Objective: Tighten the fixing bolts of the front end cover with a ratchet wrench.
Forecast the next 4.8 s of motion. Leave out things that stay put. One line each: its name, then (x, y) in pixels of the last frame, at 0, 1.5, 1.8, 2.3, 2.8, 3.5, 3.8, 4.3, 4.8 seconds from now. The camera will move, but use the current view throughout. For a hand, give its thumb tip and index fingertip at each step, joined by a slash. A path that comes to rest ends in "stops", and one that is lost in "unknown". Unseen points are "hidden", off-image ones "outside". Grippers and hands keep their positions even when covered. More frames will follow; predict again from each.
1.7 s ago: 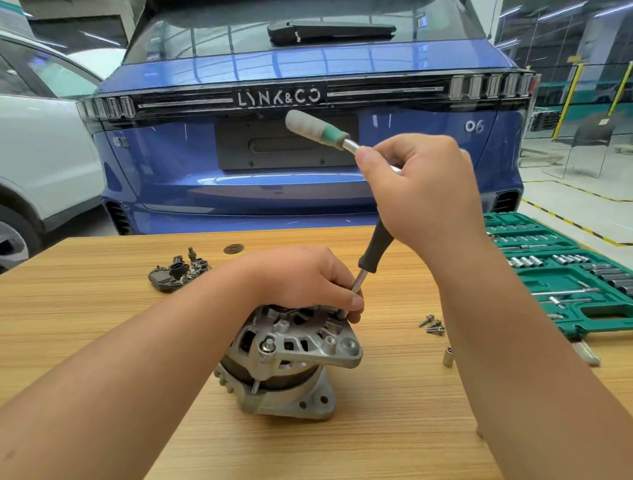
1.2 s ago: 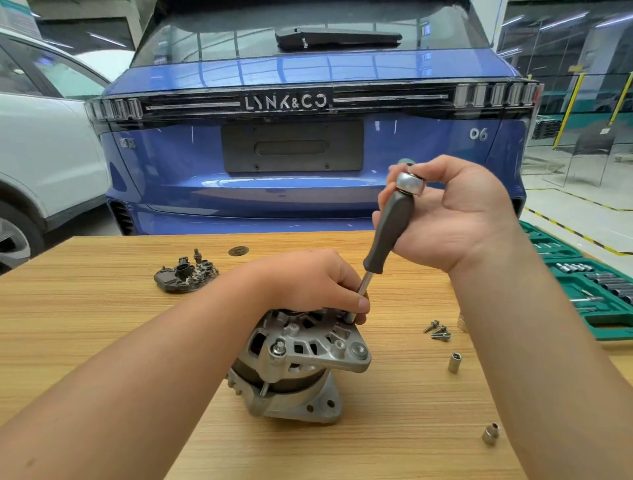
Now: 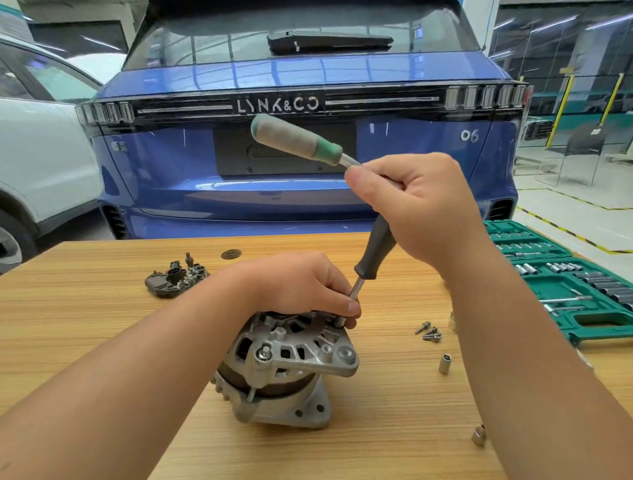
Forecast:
ratchet wrench with green-grey handle and black socket extension: (368, 178) (391, 187) (374, 197) (367, 176) (386, 187) (382, 199) (396, 199) (401, 203) (393, 200)
left hand: (363, 305)/(358, 322) (359, 300)/(353, 316) (357, 299)/(352, 317) (358, 299)/(352, 315) (359, 304)/(354, 318) (360, 325)/(357, 332) (361, 316)/(357, 328) (359, 302)/(357, 311) (358, 298)/(355, 306)
right hand: (350, 165)/(348, 196) (375, 174)/(371, 152) (368, 184)/(347, 152) (366, 159)/(360, 194) (370, 170)/(352, 171) (370, 177)/(328, 183) (378, 181)/(358, 170) (396, 177)/(386, 170) (387, 174)/(388, 171)

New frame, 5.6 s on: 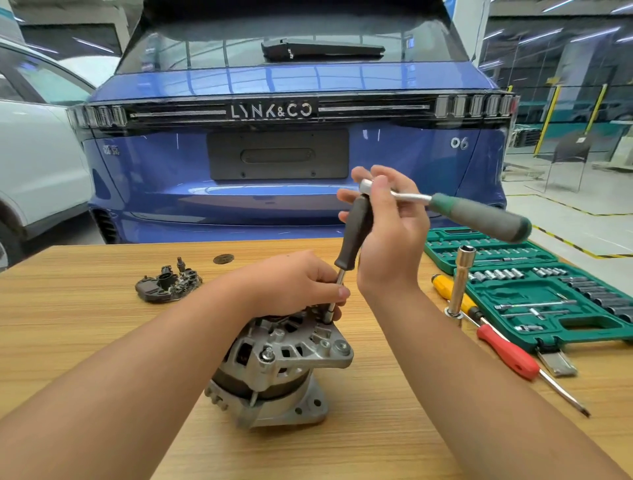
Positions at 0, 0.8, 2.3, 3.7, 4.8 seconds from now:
ratchet wrench with green-grey handle and black socket extension: (386, 198) (394, 197) (372, 201) (400, 201) (371, 199)
right hand: (377, 181)/(369, 175) (363, 175)/(363, 174) (379, 162)/(356, 166) (360, 173)/(354, 179) (375, 165)/(336, 170)

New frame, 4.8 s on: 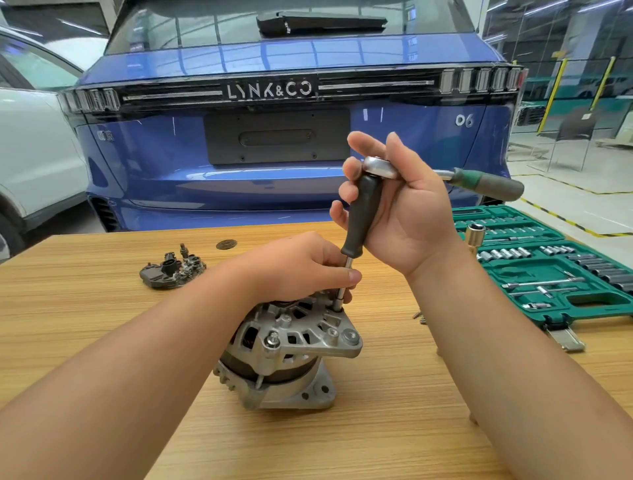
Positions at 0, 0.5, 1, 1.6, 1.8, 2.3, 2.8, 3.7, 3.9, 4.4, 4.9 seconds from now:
ratchet wrench with green-grey handle and black socket extension: (380, 176) (399, 173) (379, 175) (402, 172) (386, 173) (400, 175) (382, 171) (404, 178) (413, 178) (377, 174) (405, 177)
right hand: (384, 140)/(343, 146) (355, 157)/(354, 159) (386, 134)/(348, 146) (364, 145)/(360, 158) (391, 130)/(357, 152) (362, 148)/(358, 152) (397, 129)/(356, 150) (379, 139)/(364, 161) (384, 137)/(374, 161) (381, 130)/(353, 146) (391, 130)/(360, 153)

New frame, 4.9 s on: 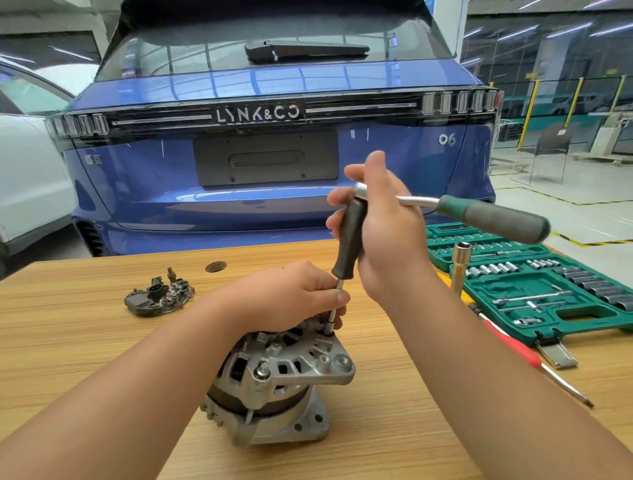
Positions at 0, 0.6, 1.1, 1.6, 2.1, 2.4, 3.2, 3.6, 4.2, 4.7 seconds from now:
ratchet wrench with green-grey handle and black socket extension: (391, 200) (398, 201) (375, 204) (395, 199) (365, 203) (394, 204) (363, 205) (385, 200) (388, 203) (377, 201)
left hand: (349, 291)/(343, 316) (353, 294)/(347, 318) (351, 294)/(346, 320) (352, 291)/(348, 309) (350, 296)/(345, 319) (355, 291)/(347, 316) (352, 283)/(343, 314) (353, 282)/(341, 316) (354, 287)/(346, 321) (353, 279)/(341, 311)
right hand: (375, 155)/(346, 178) (352, 173)/(348, 189) (390, 157)/(345, 171) (366, 161)/(357, 183) (360, 163)/(344, 182) (358, 166)/(355, 180) (357, 167)/(343, 171) (352, 170)/(352, 186) (352, 172)/(350, 188) (399, 165)/(348, 178)

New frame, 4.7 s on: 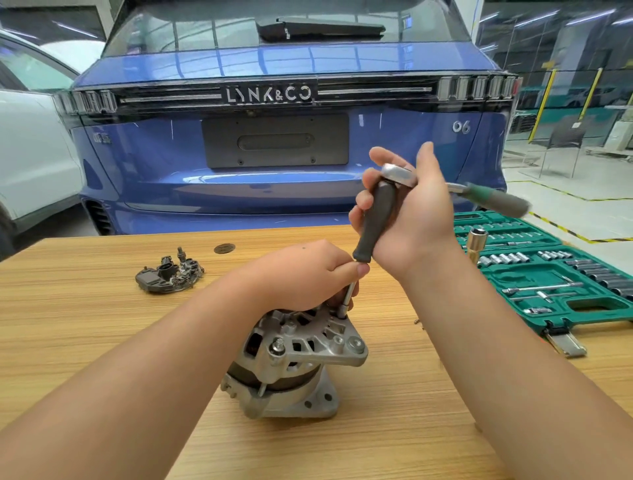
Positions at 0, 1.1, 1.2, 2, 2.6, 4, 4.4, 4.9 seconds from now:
ratchet wrench with green-grey handle and black socket extension: (395, 182) (394, 187) (391, 182) (412, 182) (415, 183) (407, 182) (399, 194) (389, 190)
left hand: (367, 260)/(353, 292) (364, 261)/(350, 295) (362, 260)/(351, 294) (365, 278)/(349, 298) (365, 276)/(353, 298) (367, 274)/(349, 291) (368, 280)/(348, 292) (364, 274)/(344, 293)
right hand: (419, 146)/(367, 158) (421, 145)/(365, 150) (406, 136)/(362, 149) (390, 135)/(364, 163) (376, 148)/(371, 168) (384, 147)/(371, 165) (402, 143)/(384, 174) (372, 151)/(375, 158)

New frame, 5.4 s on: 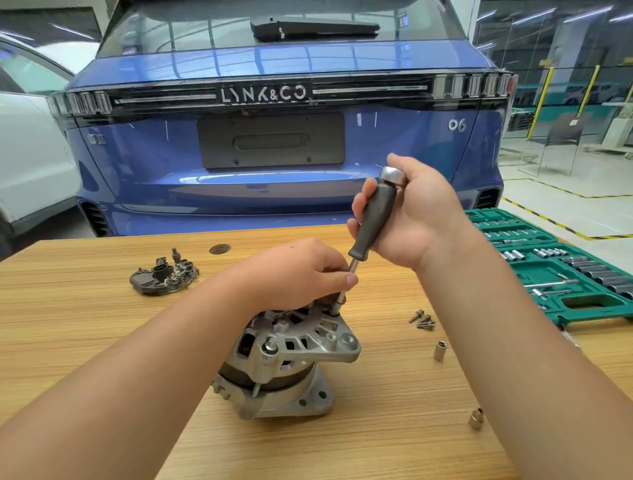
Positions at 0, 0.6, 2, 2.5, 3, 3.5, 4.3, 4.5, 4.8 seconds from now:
ratchet wrench with green-grey handle and black socket extension: (386, 194) (391, 191) (370, 171) (362, 171) (371, 172) (353, 170) (376, 172) (369, 168) (348, 184)
left hand: (354, 273)/(335, 292) (357, 277)/(336, 295) (347, 268)/(334, 287) (356, 272)/(338, 290) (350, 267)/(336, 288) (360, 268)/(347, 291) (358, 271)/(346, 298) stops
right hand: (385, 156)/(376, 177) (392, 167)/(371, 164) (356, 181)/(352, 138) (350, 152)/(352, 172) (360, 178)/(351, 141) (360, 147)/(360, 151) (382, 178)/(354, 138) (382, 164)/(346, 132) (357, 160)/(350, 139)

